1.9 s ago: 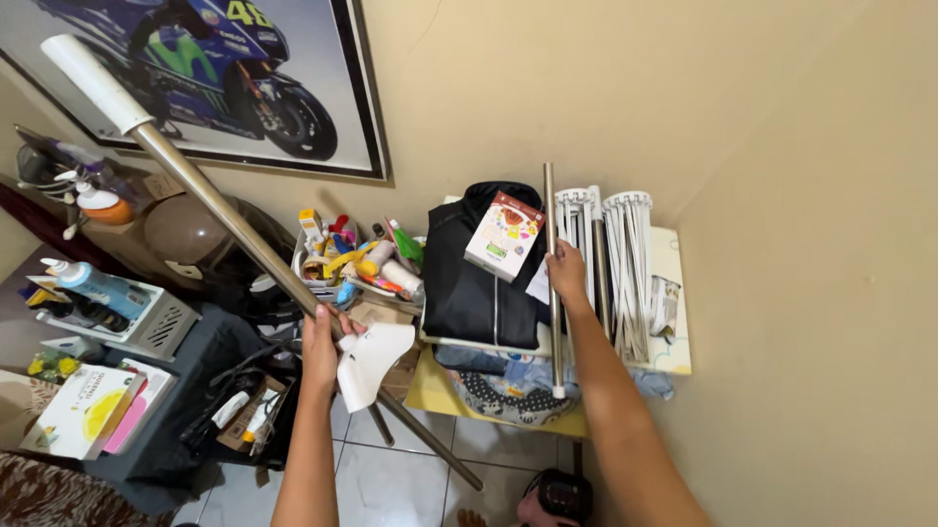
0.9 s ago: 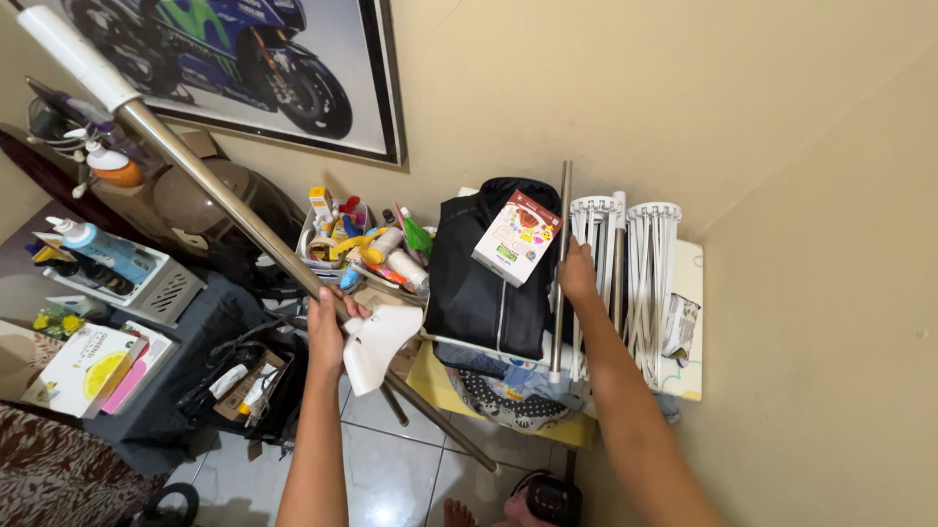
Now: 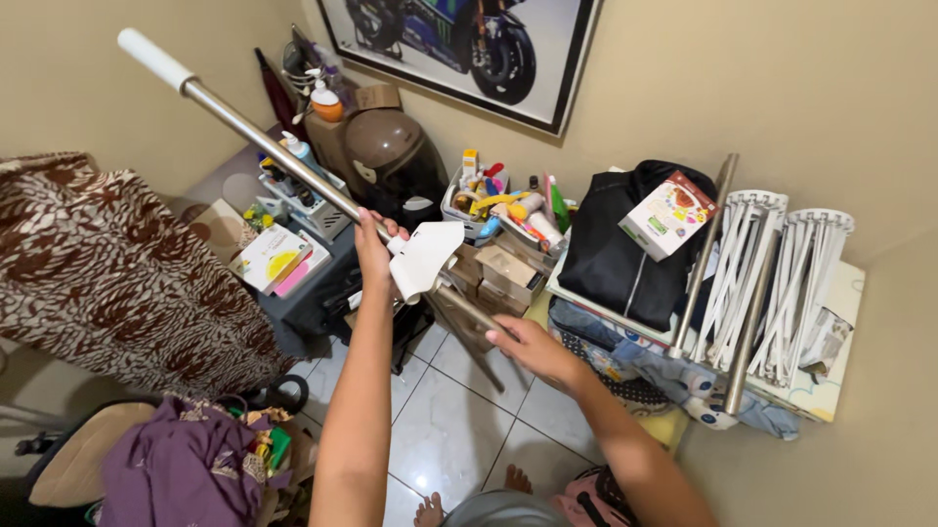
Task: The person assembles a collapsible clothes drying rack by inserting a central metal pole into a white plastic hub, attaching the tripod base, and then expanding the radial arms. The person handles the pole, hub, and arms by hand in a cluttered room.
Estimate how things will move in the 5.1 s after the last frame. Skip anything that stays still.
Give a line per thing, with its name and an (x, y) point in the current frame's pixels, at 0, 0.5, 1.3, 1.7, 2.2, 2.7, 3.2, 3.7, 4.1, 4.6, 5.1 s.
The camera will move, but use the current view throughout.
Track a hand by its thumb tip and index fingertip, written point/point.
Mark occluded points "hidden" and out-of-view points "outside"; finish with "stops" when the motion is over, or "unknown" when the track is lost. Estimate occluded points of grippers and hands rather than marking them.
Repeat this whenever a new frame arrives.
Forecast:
metal pole with white hub and sleeve: (278, 154) (257, 148) (357, 163) (395, 194) (391, 217) (390, 224) (315, 206) (516, 191) (513, 222) (584, 240) (529, 283)
metal leg tube with white cap: (506, 337) (499, 347) (710, 271) (702, 257) (714, 257) stops
metal leg tube with white cap: (472, 351) (447, 345) (534, 340) (559, 360) (595, 351) (599, 387) (607, 358) (712, 275) (692, 227) (709, 258) (709, 258)
left hand: (358, 212)/(378, 220) (350, 208)/(368, 216) (398, 220)/(418, 227) (433, 254)/(453, 262) (424, 241)/(445, 250) (416, 250)/(435, 257) (362, 235)/(383, 238) (509, 276)/(505, 279) (517, 298)/(514, 295) (551, 306)/(537, 296) (531, 365)/(518, 357)
right hand: (486, 338)/(488, 339) (504, 357)/(494, 359) (701, 263)/(730, 234) (693, 250)/(693, 227) (655, 253)/(663, 239) (517, 342)/(521, 343) (594, 353)/(585, 351) (720, 243)/(730, 225) (677, 241)/(705, 215) (637, 234)/(655, 206) (610, 267)/(600, 291)

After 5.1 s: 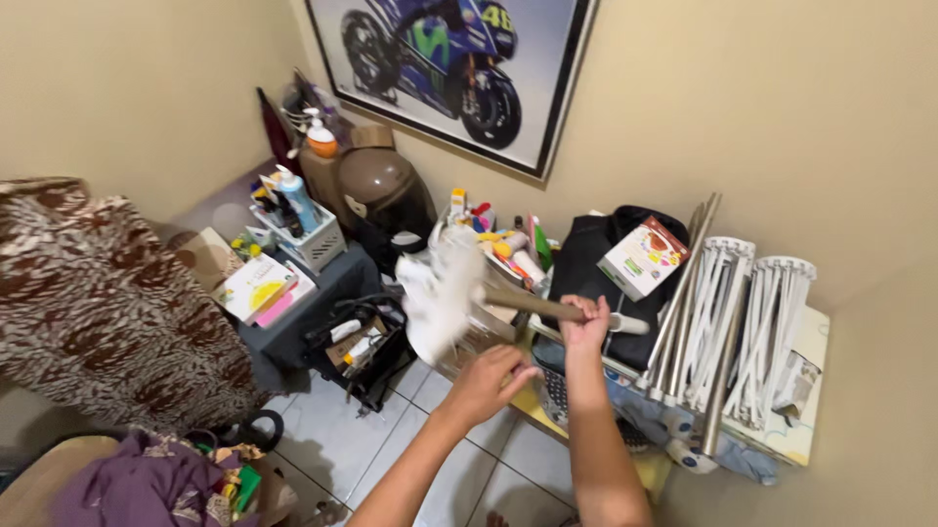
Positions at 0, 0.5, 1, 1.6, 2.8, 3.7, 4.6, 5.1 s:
metal pole with white hub and sleeve: (531, 303) (505, 298) (472, 296) (464, 308) (451, 306) (576, 309) (497, 293) (417, 174)
metal leg tube with white cap: (684, 293) (684, 293) (684, 293) (684, 293) (684, 293) (684, 293) (696, 285) (681, 272)
left hand: (533, 375)/(520, 367) (492, 319)/(484, 303) (461, 312)/(453, 290) (449, 319)/(449, 302) (439, 299)/(436, 287) (542, 365)/(537, 354) (501, 337)/(487, 315) (452, 225)/(433, 200)
right hand: (608, 289)/(599, 312) (497, 330)/(489, 343) (506, 346)/(514, 313) (504, 342)/(504, 299) (511, 375)/(498, 389) (581, 291)/(577, 290) (674, 294)/(696, 286) (673, 288)/(674, 285)

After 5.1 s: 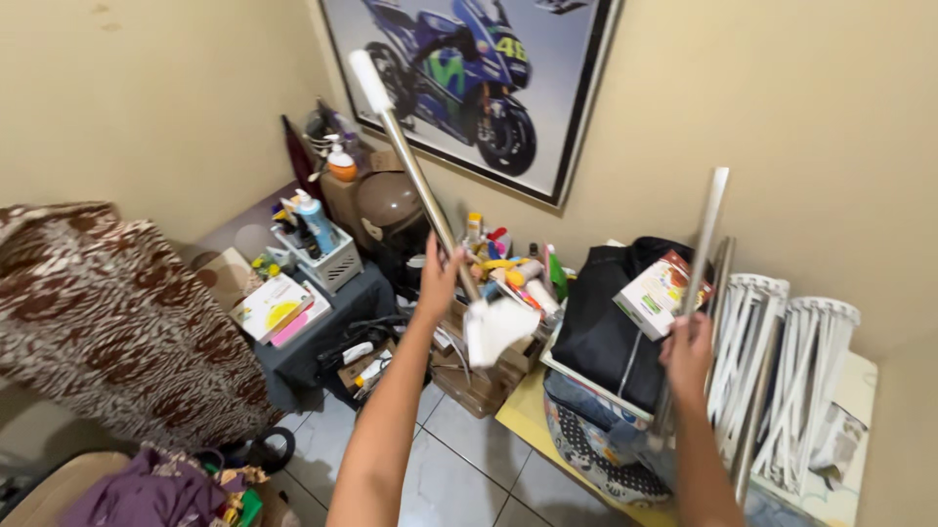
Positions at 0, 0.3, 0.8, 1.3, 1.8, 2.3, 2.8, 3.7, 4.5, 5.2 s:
metal pole with white hub and sleeve: (428, 202) (349, 178) (289, 188) (243, 141) (261, 134) (321, 218) (366, 270) (337, 265) (209, 220) (223, 147)
metal leg tube with white cap: (721, 329) (721, 329) (721, 329) (721, 329) (721, 329) (721, 329) (690, 323) (684, 294) (466, 365) (497, 384)
metal leg tube with white cap: (689, 305) (539, 350) (485, 366) (478, 383) (478, 398) (510, 400) (566, 392) (547, 384) (452, 341) (417, 375)
left hand: (461, 252)/(443, 227) (372, 181)/(380, 187) (321, 188)/(323, 187) (286, 166)/(284, 153) (312, 176)/(326, 160) (355, 228)/(370, 213) (378, 261)/(392, 259) (367, 259)/(381, 260) (257, 212)/(280, 210) (311, 179)/(323, 185)
right hand: (682, 320)/(683, 316) (564, 397)/(565, 359) (527, 400)/(524, 355) (514, 408)/(510, 363) (493, 406)/(495, 368) (540, 385)/(530, 365) (668, 351)/(686, 322) (679, 304)/(694, 285) (494, 349)/(483, 311) (501, 351)/(492, 315)

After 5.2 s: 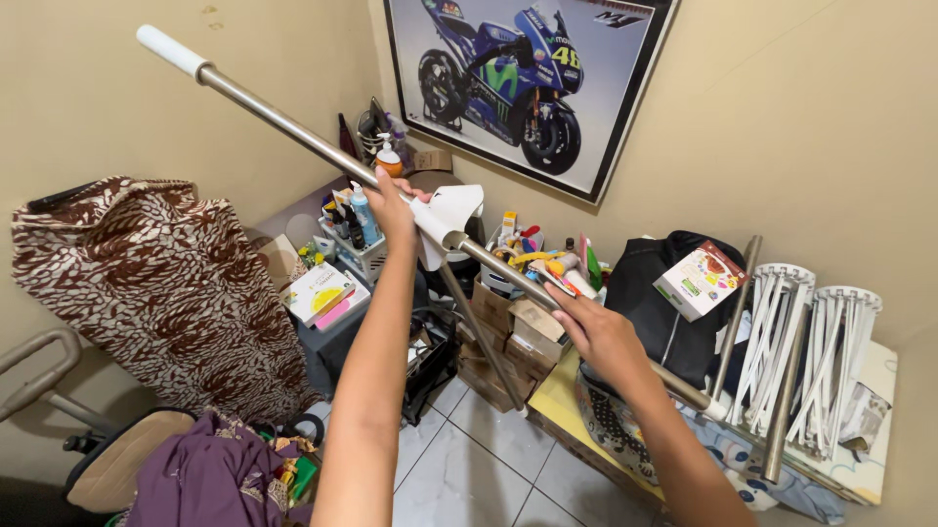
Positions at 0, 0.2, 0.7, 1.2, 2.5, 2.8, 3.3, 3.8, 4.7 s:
metal pole with white hub and sleeve: (305, 136) (287, 137) (287, 161) (330, 186) (225, 170) (184, 153) (157, 148) (217, 157) (502, 291)
metal leg tube with white cap: (734, 325) (734, 325) (734, 325) (734, 325) (555, 349) (531, 363) (520, 383) (525, 392) (435, 475)
metal leg tube with white cap: (583, 319) (577, 331) (551, 325) (546, 345) (488, 396) (445, 407) (369, 418) (379, 446) (402, 480)
metal leg tube with white cap: (484, 337) (479, 316) (473, 317) (503, 315) (498, 277) (475, 282) (428, 302) (450, 322) hidden
left hand: (377, 169)/(385, 176) (372, 168)/(381, 172) (358, 192)/(369, 196) (397, 227)/(407, 243) (308, 207)/(320, 227) (282, 194)/(294, 217) (265, 206)/(274, 229) (316, 216)/(321, 241) (458, 368)/(454, 358)
right hand: (558, 317)/(550, 285) (548, 324)/(542, 290) (520, 329)/(522, 299) (636, 341)/(639, 330) (577, 376)/(579, 357) (557, 392)/(559, 372) (534, 399)/(537, 378) (527, 404)/(531, 385) (510, 265)/(499, 258)

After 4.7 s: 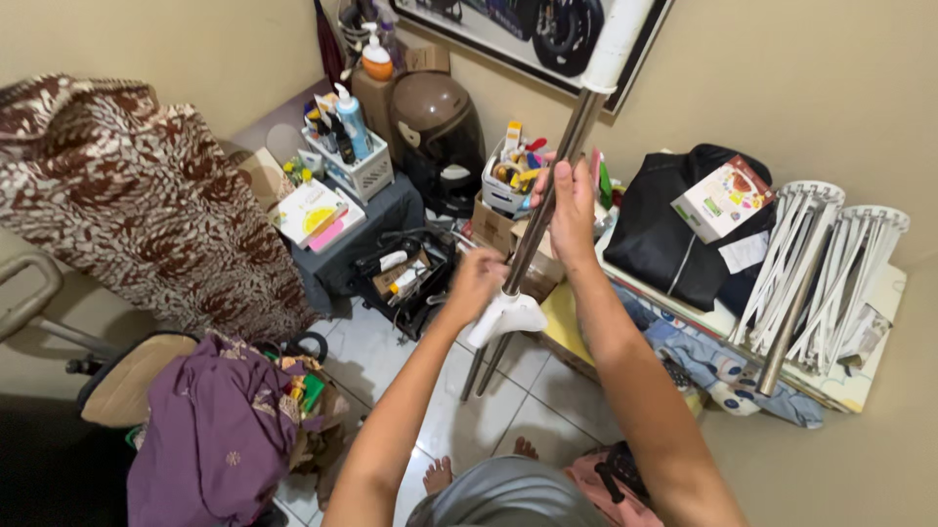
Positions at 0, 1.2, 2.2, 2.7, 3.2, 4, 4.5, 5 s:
metal pole with white hub and sleeve: (554, 190) (757, 112) (750, 187) (753, 188) (760, 185) (745, 186) (685, 174) (532, 254)
metal leg tube with white cap: (491, 366) (421, 326) (348, 129) (347, 210) (477, 288) (454, 298) (456, 337) (506, 393)
metal leg tube with white cap: (473, 372) hidden (484, 311) (510, 285) hidden hidden hidden hidden
metal leg tube with white cap: hidden (453, 232) (447, 201) (445, 189) (433, 198) (300, 81) (344, 162) (380, 312)
left hand: (497, 268)/(493, 258) (510, 249)/(493, 258) (426, 147)/(456, 139) (434, 192)/(450, 207) (450, 251)/(464, 263) (315, 125)/(356, 72) (348, 180)/(387, 142) (400, 282)/(403, 289)
right hand: (566, 161)/(551, 154) (852, 55)/(823, 71) (871, 138)/(820, 168) (901, 148)/(850, 169) (908, 159)/(857, 178) (865, 152)/(822, 187) (749, 129)/(725, 152) (539, 230)/(540, 233)

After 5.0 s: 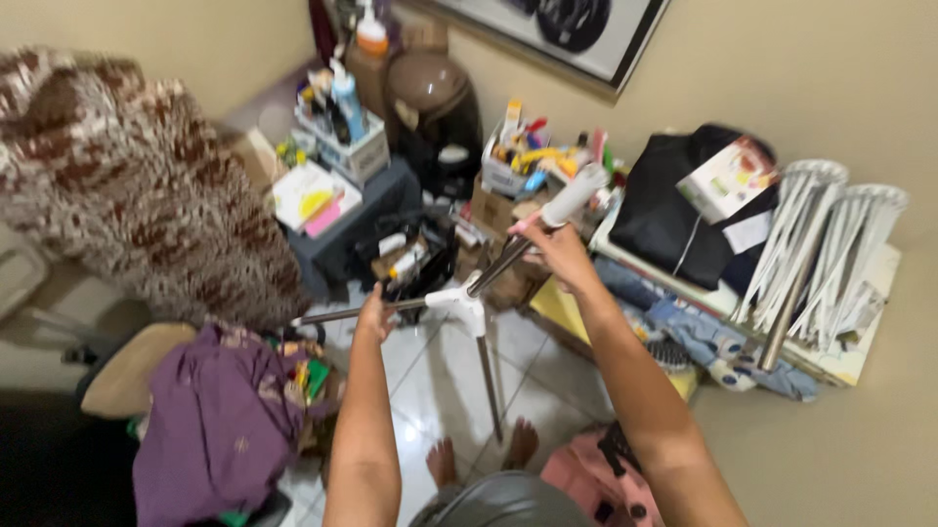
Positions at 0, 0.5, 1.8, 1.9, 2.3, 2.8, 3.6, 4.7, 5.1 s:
metal pole with white hub and sleeve: (516, 249) (491, 341) (500, 367) (493, 368) (445, 371) stops
metal leg tube with white cap: (490, 388) (536, 417) (556, 382) (529, 381) (500, 396) stops
metal leg tube with white cap: hidden (488, 301) (470, 319) (467, 317) (433, 333) stops
metal leg tube with white cap: (359, 312) (396, 399) (440, 429) (436, 417) (422, 420) stops
white folding radial rack arms: (791, 242) (791, 242) (791, 242) (791, 242) (791, 242) (791, 242) (791, 193) (620, 287) (535, 324)
left hand: (379, 279)/(381, 285) (456, 348)/(462, 325) (501, 374)/(499, 353) (496, 375)/(492, 356) (471, 369)/(455, 337) (557, 362)/(558, 353) (579, 339)/(579, 334) (497, 268)/(478, 237) (424, 312)/(425, 308)
right hand: (523, 226)/(524, 228) (478, 343)/(480, 339) (509, 385)/(508, 352) (514, 386)/(511, 355) (537, 352)/(534, 331) (724, 316)/(729, 304) (712, 266)/(757, 248) (641, 355)/(622, 310) (605, 309)/(587, 268)

